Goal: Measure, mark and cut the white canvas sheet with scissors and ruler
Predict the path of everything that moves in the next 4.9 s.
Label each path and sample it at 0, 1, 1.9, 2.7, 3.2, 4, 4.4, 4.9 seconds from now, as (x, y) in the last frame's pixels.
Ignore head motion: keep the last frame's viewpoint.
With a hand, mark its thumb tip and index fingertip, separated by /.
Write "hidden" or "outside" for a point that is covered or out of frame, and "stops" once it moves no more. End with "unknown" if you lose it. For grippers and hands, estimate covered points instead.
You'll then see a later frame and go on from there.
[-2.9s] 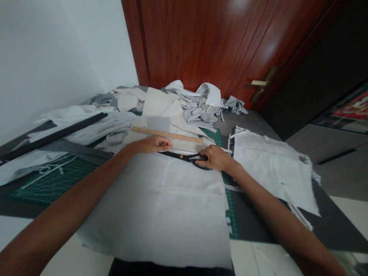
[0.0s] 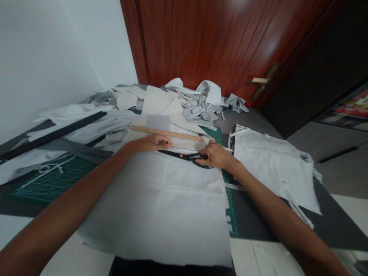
black tailor scissors: (186, 156) (186, 157) (181, 154) (178, 154) stops
right hand: (195, 162)/(205, 161) (196, 162)/(206, 161) (190, 160)/(200, 160) (187, 160)/(197, 159) stops

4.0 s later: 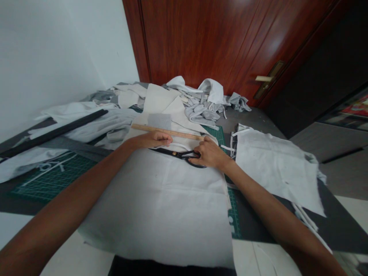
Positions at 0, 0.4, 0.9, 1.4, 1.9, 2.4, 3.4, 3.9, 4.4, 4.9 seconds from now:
black tailor scissors: (179, 155) (179, 155) (179, 156) (179, 156) (179, 156) (179, 156) (179, 155) (179, 156) (175, 155) (171, 154)
thin white canvas strip: (178, 145) (178, 144) (178, 145) (178, 145) (178, 145) (177, 145) (175, 147) (171, 150) (170, 145) (169, 143)
left hand: (172, 144)/(169, 146) (172, 145)/(169, 146) (172, 145)/(169, 146) (172, 145)/(169, 147) (172, 145)/(169, 147) (172, 145)/(169, 147) (167, 145)/(164, 147) (147, 149)/(149, 148) (147, 140)/(145, 143) (149, 139)/(145, 143)
right hand: (187, 161)/(198, 159) (187, 161)/(198, 159) (188, 161)/(198, 159) (188, 160)/(198, 159) (188, 161)/(198, 159) (187, 161)/(198, 159) (188, 162)/(200, 160) (188, 161)/(199, 159) (184, 161)/(195, 159) (180, 159)/(191, 157)

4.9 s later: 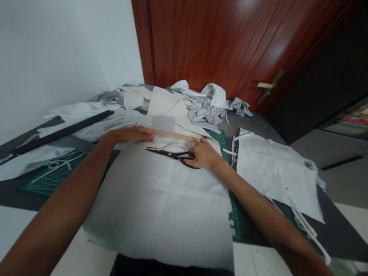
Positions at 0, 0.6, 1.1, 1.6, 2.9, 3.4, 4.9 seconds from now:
left hand: (154, 141)/(150, 144) (154, 139)/(147, 143) (154, 139)/(149, 144) (156, 140)/(147, 143) (154, 146)/(153, 148) (151, 149)/(153, 149) (152, 146)/(148, 148)

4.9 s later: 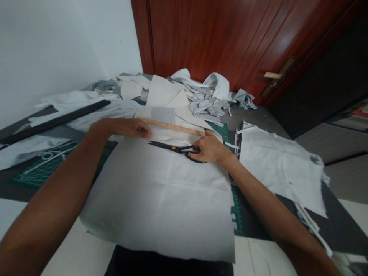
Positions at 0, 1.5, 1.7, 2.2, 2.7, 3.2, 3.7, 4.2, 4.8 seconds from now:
black tailor scissors: (178, 150) (170, 147) (170, 147) (169, 148) (169, 148) (170, 148) (169, 148) (162, 146) (163, 148)
left hand: (150, 138)/(146, 140) (154, 137)/(149, 140) (154, 138)/(150, 140) (154, 138)/(151, 140) (154, 137)/(150, 140) (155, 133)/(153, 136) (157, 132)/(153, 136) unknown
right hand: (188, 155)/(199, 154) (179, 154)/(190, 153) (178, 154)/(190, 154) (178, 154)/(189, 152) (178, 155)/(189, 151) (178, 154)/(189, 151) (178, 155)/(190, 154) (171, 153)/(184, 152) (170, 154)/(182, 150)

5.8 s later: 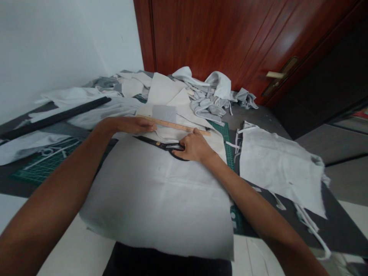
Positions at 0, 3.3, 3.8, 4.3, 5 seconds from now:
black tailor scissors: (163, 146) (151, 144) (151, 144) (151, 145) (196, 153)
thin white canvas strip: (162, 138) (159, 134) (158, 134) (154, 134) (167, 131)
left hand: (158, 129)/(155, 132) (159, 129)/(155, 132) (161, 130)/(155, 134) (161, 125)/(156, 132) (170, 124)/(170, 133)
right hand: (171, 152)/(183, 150) (158, 151)/(169, 144) (159, 151)/(168, 144) (161, 150)/(172, 144) (205, 157)/(214, 155)

